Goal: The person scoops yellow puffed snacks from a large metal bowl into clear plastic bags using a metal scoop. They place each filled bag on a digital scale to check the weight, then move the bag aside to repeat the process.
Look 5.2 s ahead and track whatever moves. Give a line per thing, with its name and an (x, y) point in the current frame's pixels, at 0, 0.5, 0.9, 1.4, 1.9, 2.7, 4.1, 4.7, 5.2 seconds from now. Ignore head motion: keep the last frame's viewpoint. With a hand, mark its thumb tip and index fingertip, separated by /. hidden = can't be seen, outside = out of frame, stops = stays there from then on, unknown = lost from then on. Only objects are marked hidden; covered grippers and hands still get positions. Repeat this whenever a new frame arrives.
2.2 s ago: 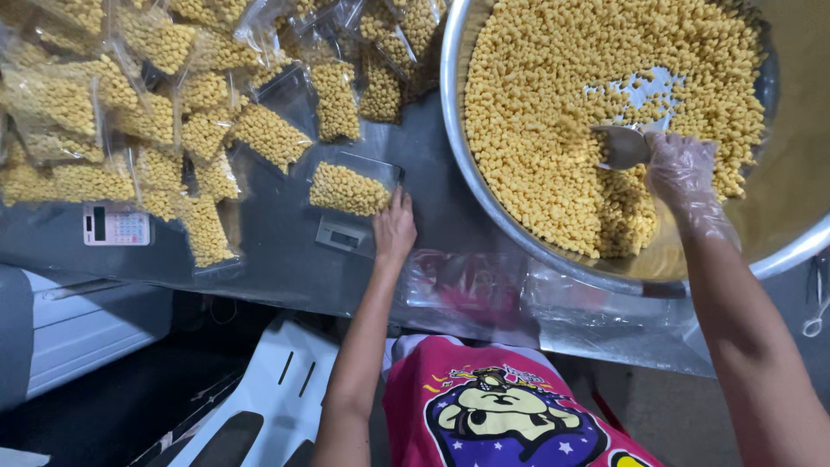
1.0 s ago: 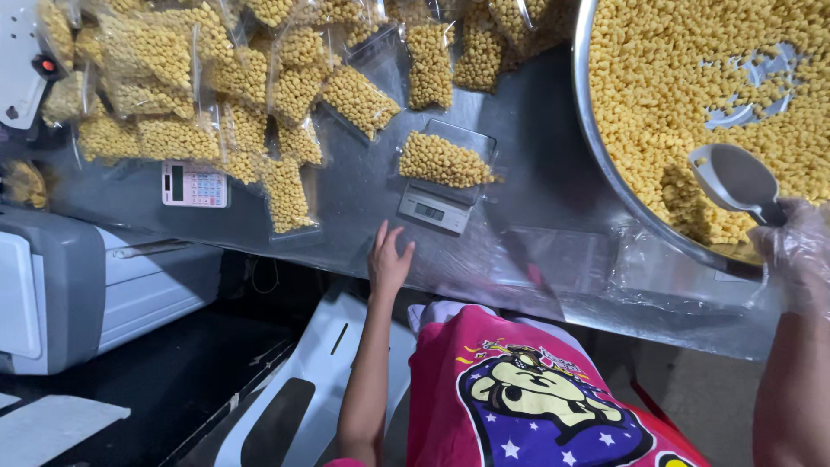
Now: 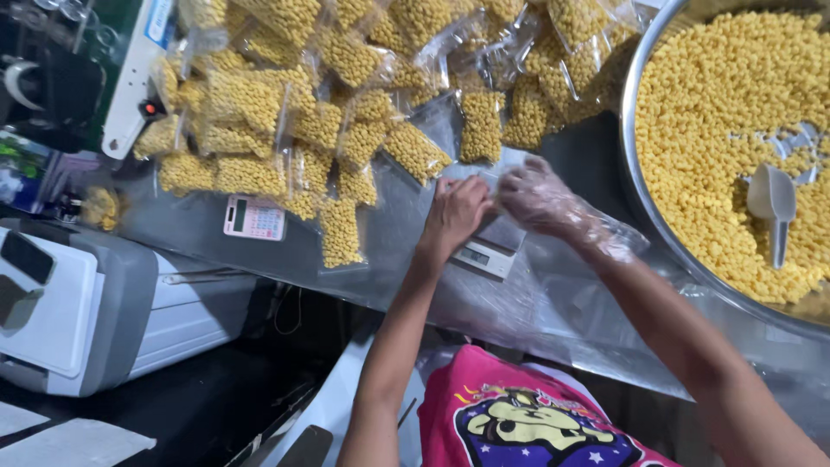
clear plastic snack bag: (493, 197) (520, 193) (528, 200) (537, 211) (425, 219) (210, 61) stops
clear plastic snack bag: hidden hidden hidden hidden hidden (593, 314) (599, 310) (606, 282) (591, 259)
left hand: (492, 202)/(488, 191) (526, 189)/(517, 184) (532, 193)/(520, 183) (536, 201)/(532, 208) (404, 174)/(406, 169) (635, 321)/(613, 303) (591, 293)/(585, 289) (604, 255)/(601, 256) (628, 294)/(647, 293)
right hand: (500, 208)/(502, 203) (532, 186)/(529, 180) (534, 196)/(543, 191) (539, 213)/(546, 200) (604, 255)/(621, 260) (693, 387)/(698, 387) (601, 299)/(601, 289) (581, 273)/(575, 257) (578, 252)/(582, 222)

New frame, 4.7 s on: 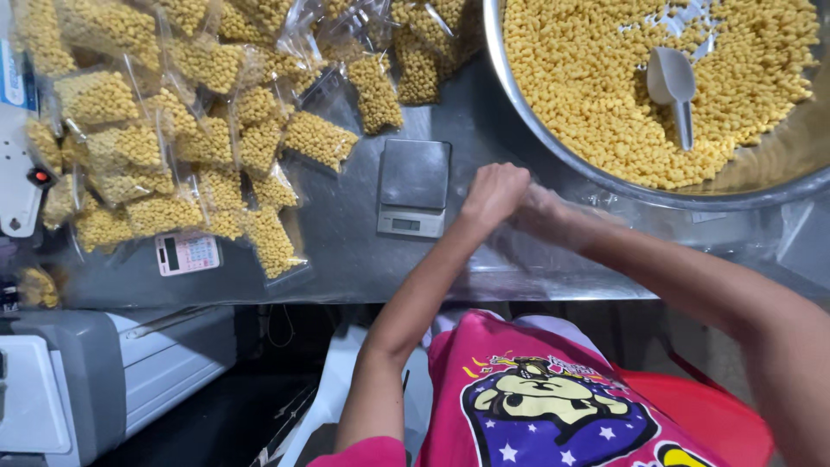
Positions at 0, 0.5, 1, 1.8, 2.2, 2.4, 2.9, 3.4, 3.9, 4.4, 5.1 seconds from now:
gray scoop: (672, 83) (672, 83) (672, 83) outside (598, 113) (664, 107) (801, 28) (790, 0) (688, 128) (686, 91) (686, 91)
clear plastic snack bag: (525, 211) (497, 196) (563, 224) (552, 33) (566, 44) (591, 46) (635, 62) (621, 68) outside (414, 126) (397, 174)
left hand: (517, 186)/(516, 188) (536, 218)/(553, 213) (558, 238)/(590, 162) (597, 40)/outside (584, 57)/outside (602, 62)/outside (658, 95)/outside (622, 90)/(656, 29) outside (396, 119)/(416, 97) (468, 184)/(458, 155)
right hand: (499, 210)/(489, 196) (491, 190)/(489, 159) (578, 229)/(557, 198) outside (632, 100)/(606, 86) (708, 109)/(693, 86) outside outside (728, 157)/(741, 130) (671, 160)/(674, 141) (508, 233)/(505, 225)

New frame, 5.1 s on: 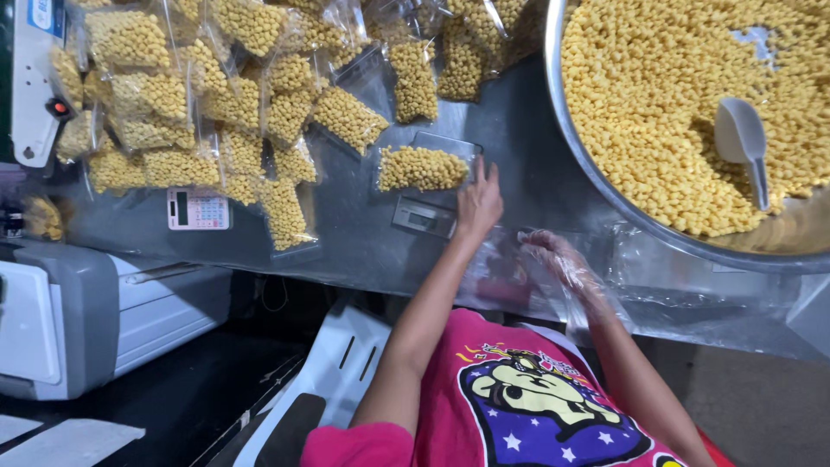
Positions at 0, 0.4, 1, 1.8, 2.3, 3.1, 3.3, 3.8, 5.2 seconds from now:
clear plastic snack bag: (423, 169) (426, 170) (427, 170) (434, 169) (450, 167) (457, 187) (462, 203) (171, 9) (123, 11)
left hand: (494, 193)/(490, 161) (425, 281)/(416, 279) (393, 265)/(379, 246) (419, 179)/(409, 153) (445, 159)/(437, 153) (445, 176)/(445, 179) (447, 197)/(445, 199) (171, 48)/(152, 40) (566, 274)/(561, 269)
right hand: (526, 249)/(523, 240) (517, 237)/(515, 229) (488, 157)/(479, 165) (445, 163)/(452, 162) (447, 167)/(452, 160) (445, 183)/(444, 170) (455, 202)/(462, 195) (568, 256)/(582, 259) (566, 265)/(569, 262)

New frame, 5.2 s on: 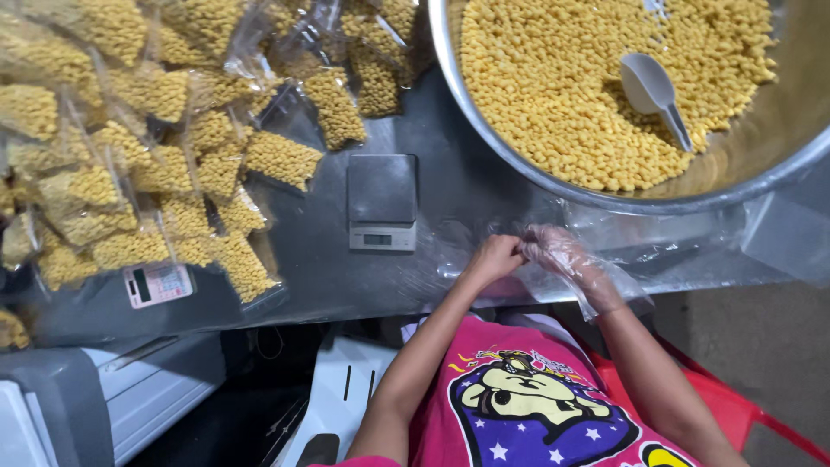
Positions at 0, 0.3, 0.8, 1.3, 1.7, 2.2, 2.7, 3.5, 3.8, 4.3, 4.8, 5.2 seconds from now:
gray scoop: (650, 90) (650, 90) (650, 90) (650, 90) (650, 90) (732, 59) (580, 124) (742, 24) (731, 16) (740, 77) (715, 127) (705, 104)
clear plastic snack bag: (519, 257) (515, 239) (492, 222) (481, 214) (527, 221) (527, 10) (550, 24) (587, 51) (623, 51) (561, 41) (397, 111) (365, 192)
left hand: (526, 256)/(521, 251) (501, 231)/(496, 226) (474, 196)/(477, 195) (521, 258)/(522, 203) (512, 249)/(515, 184) (545, 74)/outside (543, 78)/outside (608, 103)/(626, 10) (597, 100)/(628, 5) (534, 49)/(558, 24) (350, 94)/(372, 73) (409, 182)/(409, 168)
right hand: (521, 247)/(525, 244) (516, 234)/(519, 223) (487, 229)/(483, 227) (468, 229)/(461, 211) (571, 240)/(556, 216) (762, 76)/(770, 62) (601, 108)/(598, 120) (815, 22)/outside (816, 17)/outside (794, 99)/(808, 79) (757, 147)/(759, 138) (750, 97)/(749, 94)

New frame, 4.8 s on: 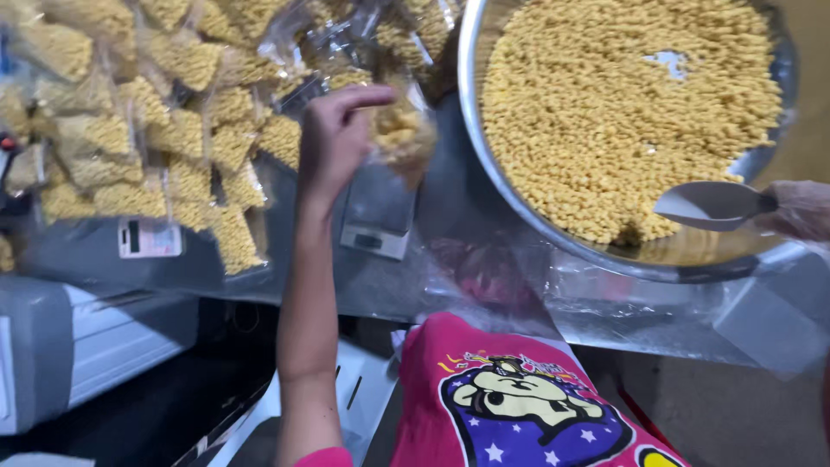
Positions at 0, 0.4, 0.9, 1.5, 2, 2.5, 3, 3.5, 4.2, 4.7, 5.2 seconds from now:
gray scoop: (711, 205) (705, 180) (663, 196) (642, 190) (632, 202) (598, 232) (485, 219) (523, 215) (650, 108) stops
clear plastic snack bag: (402, 132) (365, 196) (374, 201) (374, 201) (374, 201) (374, 201) (374, 201) (374, 201) (366, 196) (354, 206) (376, 199)
left hand: (360, 109)/(385, 93) (409, 195)/(412, 182) (448, 246)/(444, 226) (416, 296)/(410, 286) (390, 287)/(384, 274) (388, 285)/(383, 272) (373, 294)/(367, 283) (378, 294)/(374, 282) (358, 265)/(354, 251) (347, 210)/(346, 199) (371, 195)/(371, 194)
right hand: (745, 234)/(750, 225) (747, 185)/(746, 181) (705, 218)/(700, 202) (659, 229)/(671, 210) (643, 241)/(650, 217) (610, 276)/(616, 256) (491, 241)/(496, 220) (515, 263)/(527, 241) (390, 176)/(397, 178) (353, 216)/(357, 205) (373, 198)/(371, 196)

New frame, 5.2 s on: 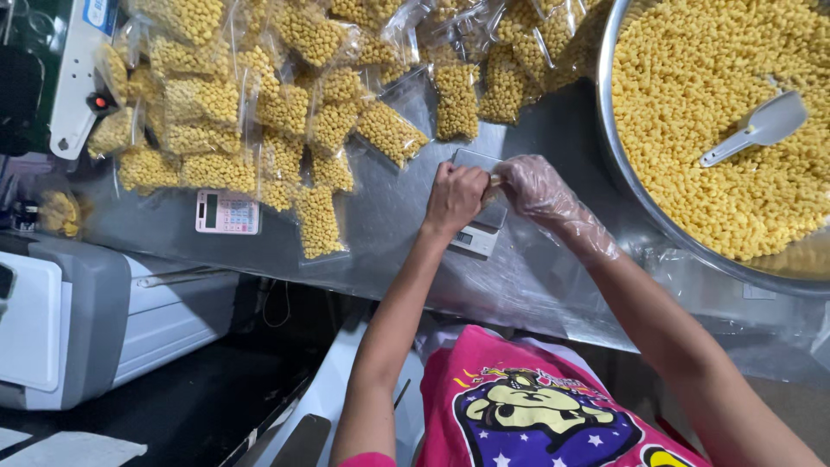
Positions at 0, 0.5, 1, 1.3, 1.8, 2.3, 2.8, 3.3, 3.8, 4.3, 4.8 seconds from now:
clear plastic snack bag: (493, 189) (488, 201) (481, 203) (506, 216) (539, 238) hidden hidden hidden hidden hidden hidden
clear plastic snack bag: hidden hidden hidden hidden hidden hidden (589, 289) (584, 303) (589, 293) (586, 259) (568, 238)
left hand: (485, 185)/(485, 184) (477, 191)/(478, 187) (476, 192)/(475, 193) (505, 212)/(504, 220) (533, 209)/(547, 205) (530, 143)/(524, 126) (629, 297)/(612, 280) (605, 294)/(591, 295) (585, 288)/(578, 286) (583, 229)/(589, 225) (624, 303)/(645, 243)
right hand: (498, 186)/(499, 184) (496, 192)/(497, 187) (487, 193)/(486, 184) (508, 220)/(514, 209) (618, 294)/(619, 293) (641, 337)/(646, 339) (672, 369)/(678, 375) (633, 326)/(636, 325) (591, 285)/(593, 279) (592, 266)/(586, 257) (555, 257)/(543, 245)

